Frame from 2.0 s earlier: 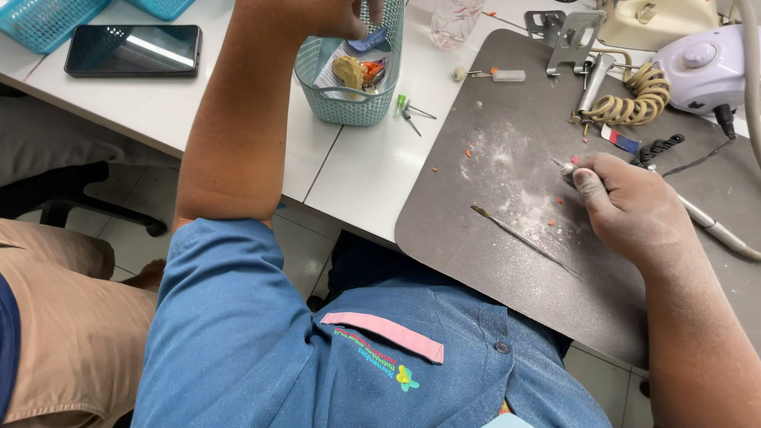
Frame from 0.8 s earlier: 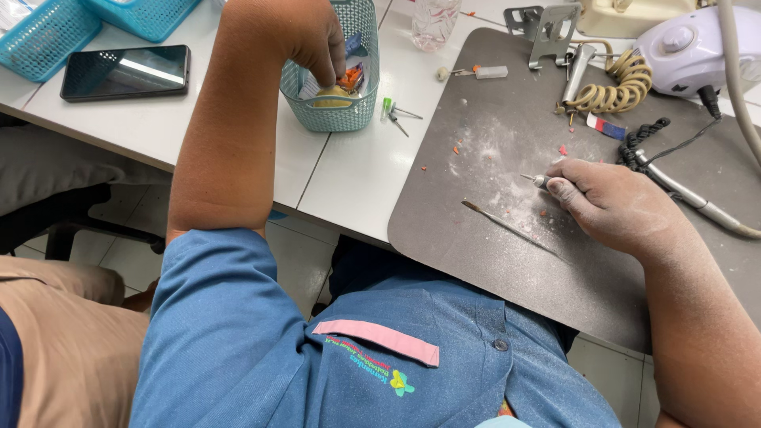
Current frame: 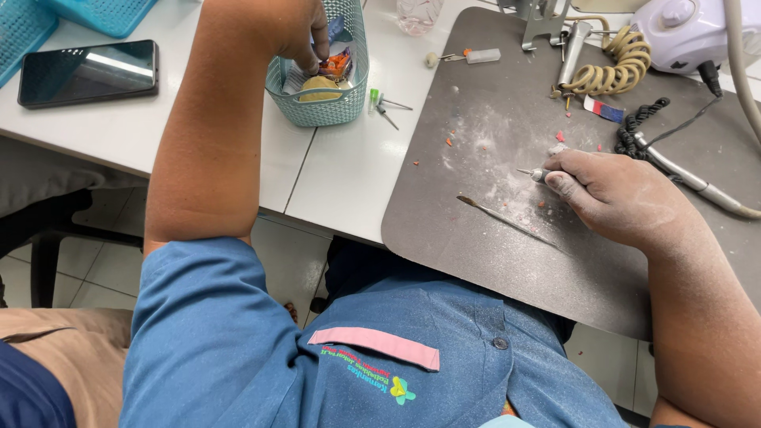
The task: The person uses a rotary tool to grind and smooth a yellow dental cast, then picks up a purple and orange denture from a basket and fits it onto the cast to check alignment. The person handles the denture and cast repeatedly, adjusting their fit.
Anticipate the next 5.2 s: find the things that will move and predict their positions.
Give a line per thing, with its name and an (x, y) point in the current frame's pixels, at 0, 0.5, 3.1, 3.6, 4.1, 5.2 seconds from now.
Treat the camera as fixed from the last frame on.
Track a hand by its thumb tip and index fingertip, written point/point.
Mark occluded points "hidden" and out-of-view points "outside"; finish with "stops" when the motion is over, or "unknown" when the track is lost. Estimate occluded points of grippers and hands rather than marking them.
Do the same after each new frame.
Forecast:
light teal plastic basket: (320, 65) (320, 65) hidden (504, 123) (517, 131) (504, 135)
black rotary handpiece: (577, 187) (597, 181) (576, 200) stops
yellow dental cast: (319, 89) (319, 89) hidden (481, 154) stops
purple and orange dental impression: (335, 64) (335, 64) hidden (489, 115) (490, 131) (486, 133)
blue bite mold: (335, 29) (335, 29) hidden (488, 90) (479, 163) (512, 109)
right hand: (553, 178)/(549, 172) (564, 175)/(558, 173) (562, 168)/(562, 161) (529, 174)/(574, 128) (564, 163)/(580, 156) (546, 114)/(555, 128)

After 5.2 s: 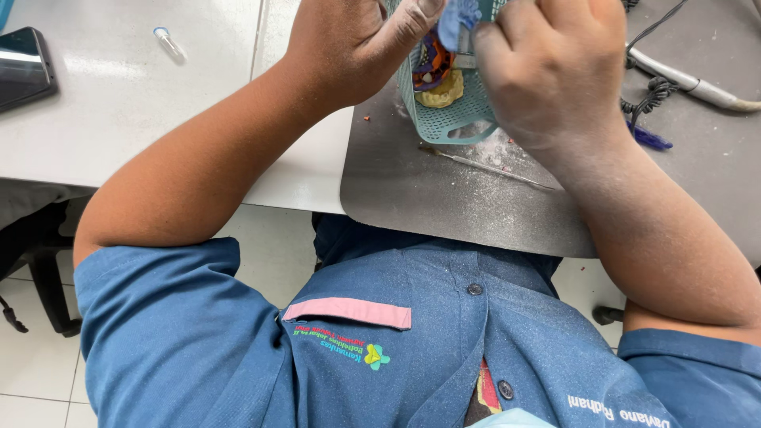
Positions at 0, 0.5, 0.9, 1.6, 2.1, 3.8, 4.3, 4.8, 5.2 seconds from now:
light teal plastic basket: (458, 59) (452, 60) (434, 58) (449, 48) (466, 47) (498, 59) (497, 60) (490, 63) (484, 59)
yellow dental cast: (441, 92) (435, 93) (419, 97) (422, 96) (437, 96) (451, 92) stops
purple and orange dental impression: (432, 62) (423, 60) (424, 57) (432, 90) (516, 49) (541, 178) (538, 175) (570, 73) (543, 81)
blue bite mold: (459, 24) (470, 44) hidden hidden (459, 72) (491, 70) (491, 71) (486, 72) (483, 71)
left hand: (420, 13)/(421, 18) (421, 8)/(410, 25) (424, 12)/(420, 9) (425, 19)/outside (414, 7)/outside (421, 13)/(417, 12) (424, 11)/(421, 11) stops
right hand: (501, 23)/(516, 40) (470, 72)/(481, 67) (472, 69)/(483, 49) (438, 88)/(441, 56) (550, 42)/(551, 22) (545, 148)/(520, 120) (557, 138)/(526, 113) (629, 22)/(600, 37) (600, 19)/(580, 52)

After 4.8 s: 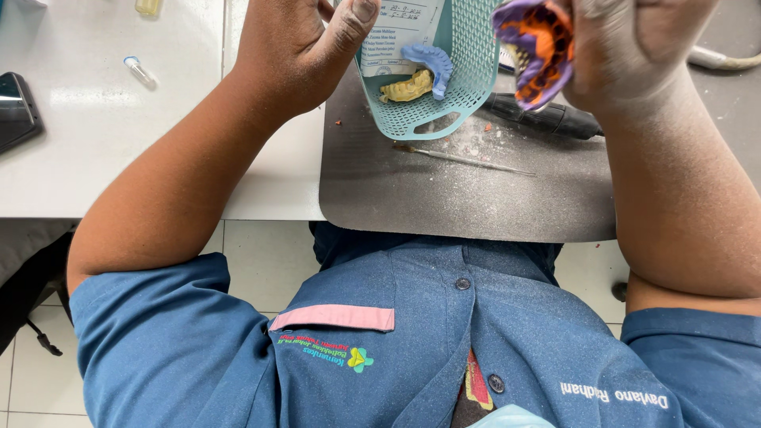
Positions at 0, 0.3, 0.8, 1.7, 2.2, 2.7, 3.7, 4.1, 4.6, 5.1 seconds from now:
light teal plastic basket: (428, 53) (422, 51) (419, 41) outside stops
yellow dental cast: (407, 88) (406, 86) (403, 79) (414, 57) outside (426, 16) (457, 54) (465, 63) (447, 37) (443, 31)
purple and orange dental impression: (534, 50) (507, 62) (509, 58) (520, 33) outside (492, 27) (483, 100) (502, 107) (480, 80) (473, 76)
blue bite mold: (432, 63) (428, 63) (428, 59) (416, 48) stops
left hand: (363, 12)/(371, 12) (369, 19)/(374, 8) outside/(353, 15) (384, 54)/(391, 42) outside outside/(416, 14) (435, 37)/(442, 63) outside/(453, 33) (402, 4)/(468, 39) (391, 22)/(477, 52)
right hand: outside/(563, 7) outside/(544, 26) outside/(542, 27) outside outside (509, 4)/outside (412, 95)/outside (423, 107)/(454, 5) (411, 74)/outside (408, 94)/outside

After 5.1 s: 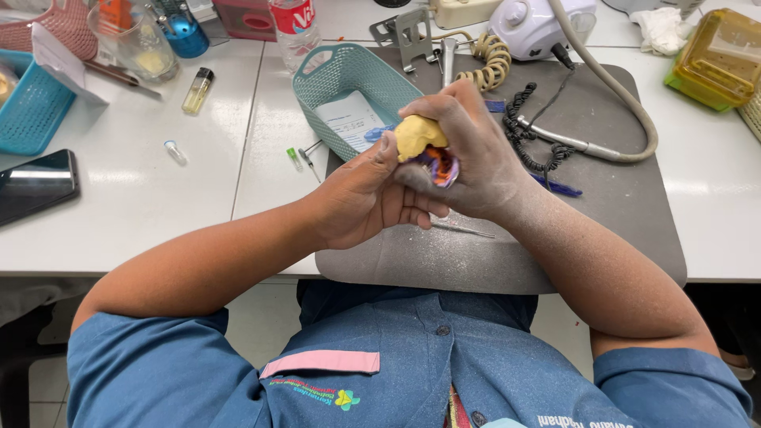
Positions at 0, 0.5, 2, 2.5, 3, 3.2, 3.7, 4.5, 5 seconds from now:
yellow dental cast: (417, 136) (408, 130) (475, 88) (459, 90) (431, 124) (432, 127) (420, 128) (416, 134) (416, 138)
purple and orange dental impression: (439, 164) (416, 164) (410, 131) (394, 116) (398, 124) (398, 126) (396, 129) (396, 134) (396, 141)
left hand: (383, 128)/(441, 149) (371, 120)/(435, 144) (379, 127)/(409, 77) (408, 164)/(341, 47) (412, 183)/(361, 67) (413, 186)/(365, 73) (412, 193)/(361, 76) (410, 194)/(341, 59) (413, 202)/(344, 63)
right hand: (394, 174)/(408, 107) (392, 182)/(411, 113) (501, 64)/(460, 79) (467, 114)/(459, 69) (431, 174)/(443, 121) (432, 178)/(450, 122) (424, 180)/(430, 114) (415, 186)/(421, 130) (412, 186)/(417, 138)

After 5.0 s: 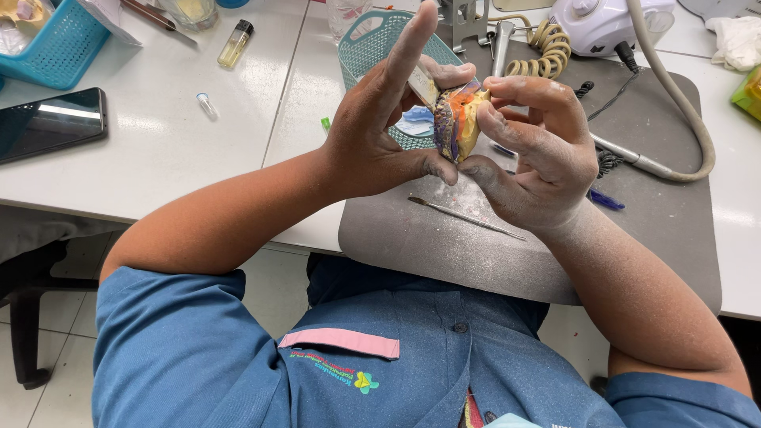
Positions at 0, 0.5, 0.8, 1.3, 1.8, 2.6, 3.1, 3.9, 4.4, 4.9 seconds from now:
yellow dental cast: (471, 121) (465, 123) (466, 120) (464, 100) (469, 112) (472, 132) (474, 137) (471, 170) (469, 175) (468, 162)
purple and orange dental impression: (452, 121) (451, 121) (452, 117) (448, 112) (459, 130) (467, 151) (471, 154) (463, 188) (457, 193) (465, 179)
left hand: (454, 189)/(414, 28) (448, 191)/(417, 14) (452, 189)/(418, 7) (415, 102)/(463, 55) (431, 150)/(449, 103) (444, 167)/(453, 111) (450, 179)/(454, 119) (449, 209)/(463, 146) (449, 208)/(465, 157) (441, 213)/(456, 142)
right hand: (457, 173)/(472, 121) (452, 168)/(466, 119) (456, 160)/(469, 114) (480, 145)/(484, 84) (465, 156)/(487, 97) (470, 182)/(490, 118) (477, 190)/(487, 123) (475, 208)/(488, 151) (474, 209)/(487, 155) (476, 223)/(484, 148)

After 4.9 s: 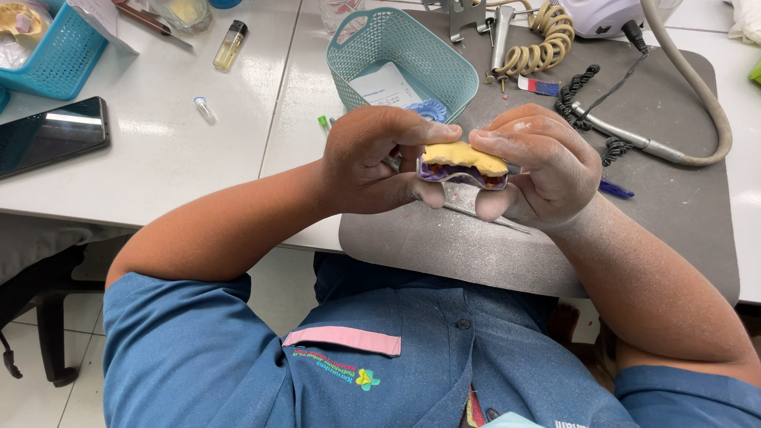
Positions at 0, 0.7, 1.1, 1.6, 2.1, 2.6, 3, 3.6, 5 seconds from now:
yellow dental cast: (464, 157) (464, 158) (460, 176) (463, 172) (460, 122) (478, 81) (499, 50) (431, 103) (415, 110)
purple and orange dental impression: (461, 175) (463, 174) (460, 195) (454, 192) (438, 130) (440, 106) (422, 59) (416, 73) (378, 98)
left hand: (437, 210)/(450, 136) (446, 208)/(449, 141) (445, 222)/(457, 158) (447, 214)/(452, 182) (446, 148)/(445, 111) (430, 110)/(426, 80) (411, 68)/(406, 50) (394, 68)/(398, 67) (364, 80)/(377, 59)
right hand: (474, 220)/(480, 141) (473, 210)/(484, 143) (464, 221)/(481, 165) (459, 218)/(478, 174) (455, 158)/(464, 99) (492, 101)/(469, 73) (516, 55)/(482, 61) (431, 107)/(437, 93) (579, 152)/(577, 125)

